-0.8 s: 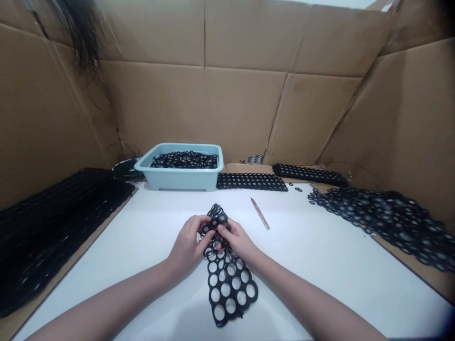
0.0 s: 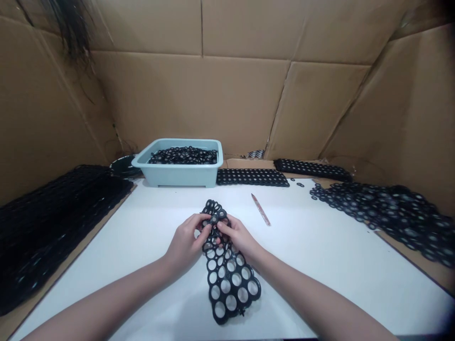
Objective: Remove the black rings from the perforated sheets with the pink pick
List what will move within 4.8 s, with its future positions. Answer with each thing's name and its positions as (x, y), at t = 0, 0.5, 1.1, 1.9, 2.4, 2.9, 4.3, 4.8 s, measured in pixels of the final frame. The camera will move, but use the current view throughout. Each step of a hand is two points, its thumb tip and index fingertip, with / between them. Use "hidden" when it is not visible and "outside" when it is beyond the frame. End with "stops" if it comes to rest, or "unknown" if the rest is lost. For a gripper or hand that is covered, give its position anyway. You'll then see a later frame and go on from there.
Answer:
black perforated rubber sheet: (227, 263) (227, 263) (228, 263) (233, 254) (231, 247) (226, 245) (235, 273) (236, 278)
left hand: (209, 226)/(212, 220) (211, 218)/(217, 227) (207, 221)/(211, 220) (182, 158)/(182, 156) (218, 208)/(215, 213) unknown
right hand: (217, 223)/(215, 222) (214, 223)/(214, 222) (216, 223)/(215, 221) (221, 215)/(220, 216) (222, 213)/(221, 216) (219, 221)/(217, 214) (216, 226)/(209, 222) (214, 231)/(209, 232)

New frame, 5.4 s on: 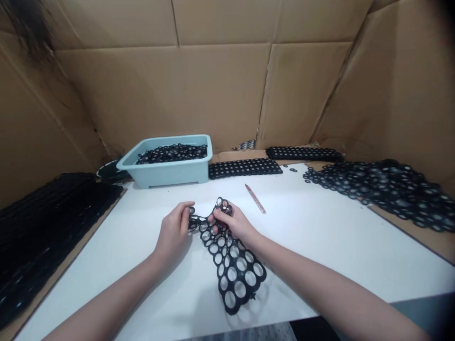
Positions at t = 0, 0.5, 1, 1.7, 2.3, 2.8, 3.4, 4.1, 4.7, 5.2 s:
black perforated rubber sheet: (230, 254) (226, 255) (225, 257) (227, 259) (227, 261) (228, 261) (229, 268) stops
left hand: (189, 209)/(194, 206) (183, 210)/(185, 206) (191, 214)/(197, 213) (196, 216)/(201, 217) (200, 219)/(205, 220) (205, 224)/(206, 225) (185, 210)/(192, 210) (204, 224)/(203, 224) (195, 216)/(197, 220) (194, 214)/(197, 215)
right hand: (214, 210)/(218, 213) (216, 216)/(216, 207) (216, 215)/(218, 206) (214, 215)/(215, 207) (208, 222)/(213, 205) (206, 223)/(213, 212) (206, 226)/(209, 230) (214, 225)/(210, 226) (214, 230)/(207, 221) (205, 224)/(209, 226)

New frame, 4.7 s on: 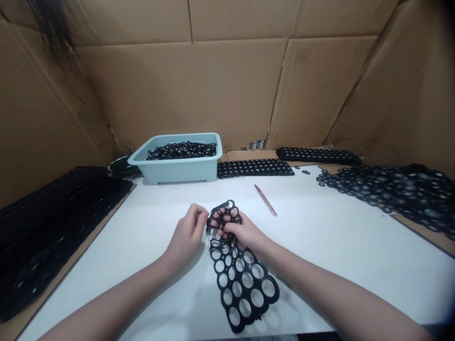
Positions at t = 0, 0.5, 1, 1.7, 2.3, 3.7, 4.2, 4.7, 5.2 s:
left hand: (205, 214)/(206, 218) (204, 212)/(206, 213) (219, 227)/(219, 223) (198, 206)/(198, 218) (220, 223)/(221, 231) (207, 215)/(211, 220) (171, 190)/(179, 196) (209, 214)/(205, 228) (180, 196)/(183, 207)
right hand: (224, 229)/(217, 220) (216, 223)/(218, 225) (216, 223)/(219, 226) (216, 218)/(226, 234) (220, 216)/(228, 233) (215, 228)/(211, 224) (220, 220)/(219, 216) (226, 206)/(216, 208) (222, 210)/(216, 219)

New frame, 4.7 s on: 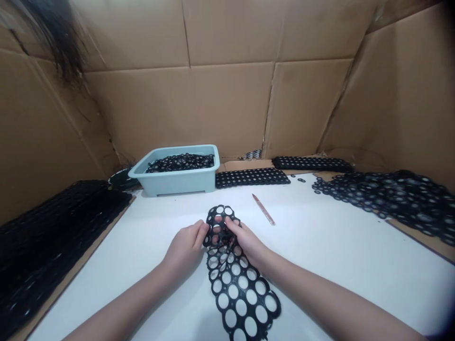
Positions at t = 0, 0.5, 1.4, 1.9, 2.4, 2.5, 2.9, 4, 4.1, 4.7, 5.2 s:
black perforated rubber sheet: (237, 275) (236, 279) (238, 276) (235, 279) (235, 283) (236, 284) (234, 281) (236, 288) stops
left hand: (207, 226)/(204, 241) (179, 208)/(182, 220) (215, 230)/(211, 244) (184, 206)/(180, 219) (205, 221)/(208, 226) (207, 223)/(210, 229) (207, 220)/(207, 225) (214, 234)/(216, 237) (214, 232)/(216, 237) (207, 226)/(210, 228) (219, 237)/(217, 240)
right hand: (224, 217)/(214, 220) (221, 221)/(215, 231) (223, 217)/(217, 221) (218, 225)/(216, 228) (213, 233)/(210, 233) (213, 233)/(210, 236) (217, 239)/(212, 231) (215, 245)/(209, 246) (214, 244)/(208, 247) (211, 238)/(211, 247) (210, 242)/(211, 248)

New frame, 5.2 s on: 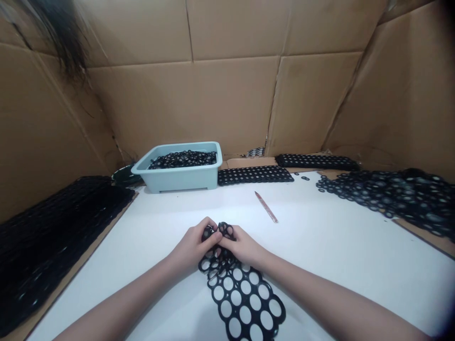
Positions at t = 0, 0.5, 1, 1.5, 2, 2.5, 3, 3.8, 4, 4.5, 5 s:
left hand: (222, 232)/(220, 235) (218, 226)/(218, 234) (219, 229)/(217, 233) (217, 227)/(217, 237) (212, 220)/(215, 232) (208, 220)/(208, 229) (214, 226)/(213, 236) stops
right hand: (213, 237)/(213, 243) (213, 237)/(209, 241) (213, 234)/(213, 239) (214, 232)/(215, 240) (214, 234)/(214, 236) (215, 232)/(216, 234) (214, 234)/(215, 240) stops

